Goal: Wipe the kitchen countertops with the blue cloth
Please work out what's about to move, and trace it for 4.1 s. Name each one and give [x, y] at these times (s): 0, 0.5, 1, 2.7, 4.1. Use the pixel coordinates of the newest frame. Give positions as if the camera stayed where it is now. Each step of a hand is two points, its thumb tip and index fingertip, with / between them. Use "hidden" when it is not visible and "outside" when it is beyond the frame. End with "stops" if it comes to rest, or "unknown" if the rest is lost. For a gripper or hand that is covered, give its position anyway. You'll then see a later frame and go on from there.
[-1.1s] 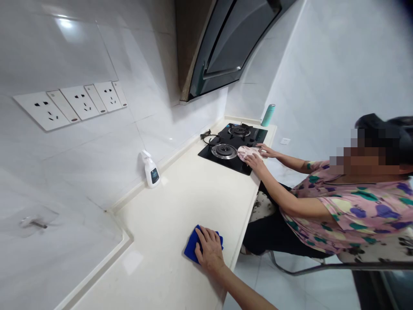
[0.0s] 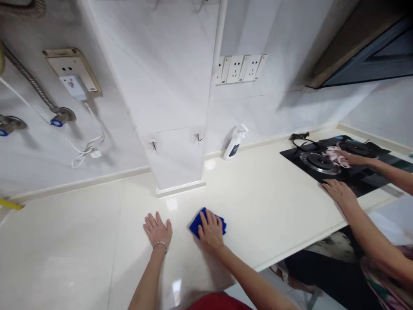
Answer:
blue cloth: [206, 225] [194, 248] [199, 227] [197, 239] [242, 239]
left hand: [166, 221]/[155, 214] [144, 215]/[139, 208] [159, 221]/[161, 215] [177, 226]/[179, 227] [160, 211]/[152, 203]
right hand: [200, 226]/[200, 213] [194, 269]/[187, 248] [210, 218]/[203, 221] unknown

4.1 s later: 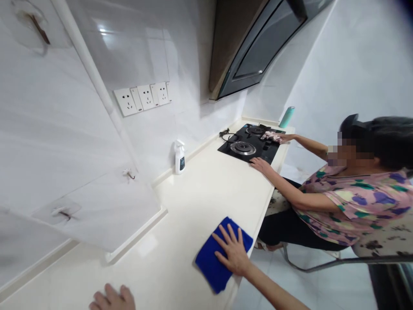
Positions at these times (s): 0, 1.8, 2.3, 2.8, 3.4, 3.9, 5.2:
blue cloth: [223, 255] [184, 210] [169, 198] [172, 202] [184, 238] [179, 232] [146, 283]
right hand: [217, 252]/[214, 234] [178, 212]/[173, 203] [159, 199]/[155, 194] [164, 203]/[158, 199] [172, 238]/[170, 222] [170, 235]/[173, 218] [149, 280]/[147, 261]

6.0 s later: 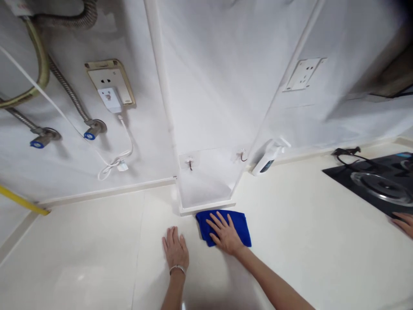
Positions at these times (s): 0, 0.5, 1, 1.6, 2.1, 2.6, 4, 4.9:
blue cloth: [224, 228] [206, 233] [201, 238] [214, 260] [241, 266] [249, 260] [205, 231] [312, 281]
left hand: [180, 237]/[176, 228] [185, 238]/[178, 227] [183, 240]/[179, 228] [191, 266]/[186, 248] [154, 247]/[145, 239] [157, 247]/[147, 238] [156, 247]/[146, 239] [160, 248]/[149, 237]
right hand: [211, 236]/[205, 222] [192, 244]/[187, 226] [210, 247]/[203, 233] [240, 255]/[237, 238] [271, 263]/[268, 256] [253, 247]/[247, 235] [191, 237]/[192, 219] [296, 274]/[298, 255]

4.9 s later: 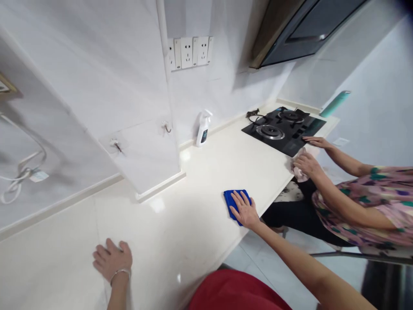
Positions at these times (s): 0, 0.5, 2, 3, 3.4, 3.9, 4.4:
blue cloth: [238, 206] [201, 251] outside outside [189, 271] [204, 253] outside
left hand: [121, 243]/[107, 240] [121, 243]/[108, 241] [76, 305]/[64, 298] [74, 305]/[61, 298] [78, 301]/[64, 295] [75, 306]/[63, 298] [75, 309]/[63, 300]
right hand: [230, 206]/[230, 194] [192, 266]/[190, 239] outside outside [191, 294]/[177, 272] [202, 264]/[191, 247] outside

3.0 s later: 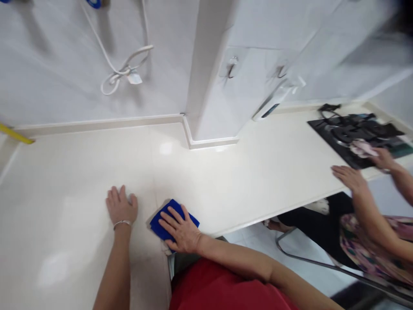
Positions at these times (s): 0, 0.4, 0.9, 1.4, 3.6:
blue cloth: [174, 223] [225, 213] [243, 206] [157, 225] [180, 162]
right hand: [166, 242]/[159, 219] [222, 228]/[214, 209] [235, 214]/[233, 197] [159, 246]/[142, 234] [171, 168]/[172, 153]

